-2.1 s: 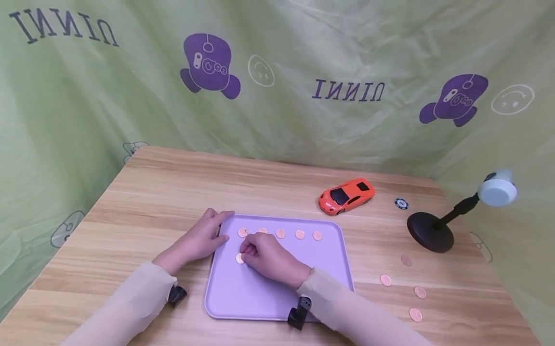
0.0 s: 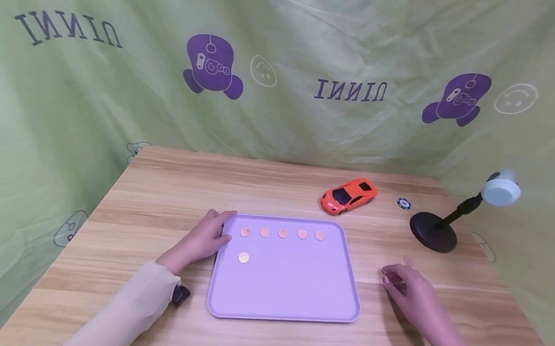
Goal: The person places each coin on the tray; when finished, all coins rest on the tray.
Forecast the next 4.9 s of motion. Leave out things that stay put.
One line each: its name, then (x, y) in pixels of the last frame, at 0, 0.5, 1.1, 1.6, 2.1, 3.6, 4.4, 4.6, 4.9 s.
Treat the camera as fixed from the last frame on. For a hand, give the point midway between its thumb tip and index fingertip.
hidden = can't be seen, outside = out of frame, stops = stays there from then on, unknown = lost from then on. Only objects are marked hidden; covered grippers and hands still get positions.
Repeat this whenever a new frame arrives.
copper coin: (386, 279) (387, 279) (380, 281) (327, 259) (280, 256) (264, 257) stops
right hand: (385, 280) (386, 280) (381, 279) (326, 259) (278, 258) (265, 256) (319, 252) (349, 252) (392, 258)

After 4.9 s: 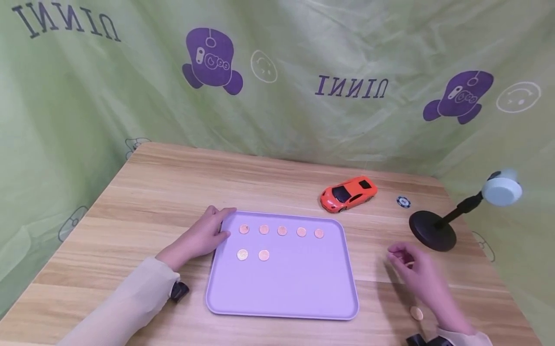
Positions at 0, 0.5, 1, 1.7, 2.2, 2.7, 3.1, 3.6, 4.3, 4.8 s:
copper coin: (407, 259) (407, 259) (407, 258) (406, 260) (367, 250) (317, 250) (296, 254) (283, 257) stops
right hand: (390, 256) (405, 260) (407, 258) (406, 260) (367, 249) (318, 251) (296, 254) (283, 258) (284, 258) (291, 257)

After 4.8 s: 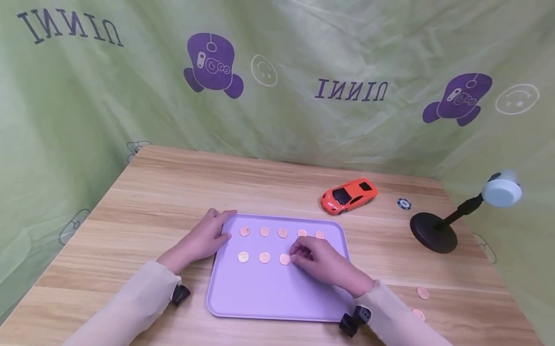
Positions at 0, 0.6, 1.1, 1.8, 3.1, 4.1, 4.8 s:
copper coin: (422, 292) (422, 292) (422, 292) (422, 291) (417, 290) (308, 259) (306, 260)
right hand: (292, 259) (356, 266) (418, 281) (422, 291) (418, 290) (309, 262) (305, 261)

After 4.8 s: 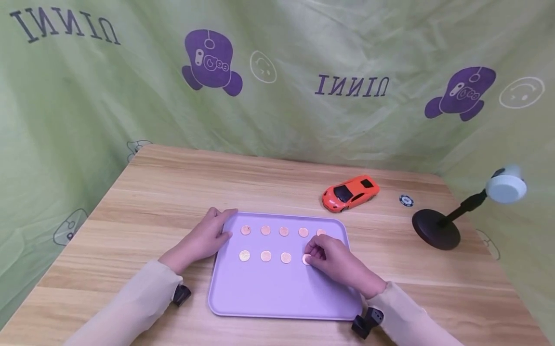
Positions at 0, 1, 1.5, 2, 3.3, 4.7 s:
copper coin: (419, 313) (419, 313) (419, 313) (419, 313) (418, 306) (326, 260)
right hand: (306, 259) (339, 258) (391, 281) (416, 304) (416, 306) (326, 263)

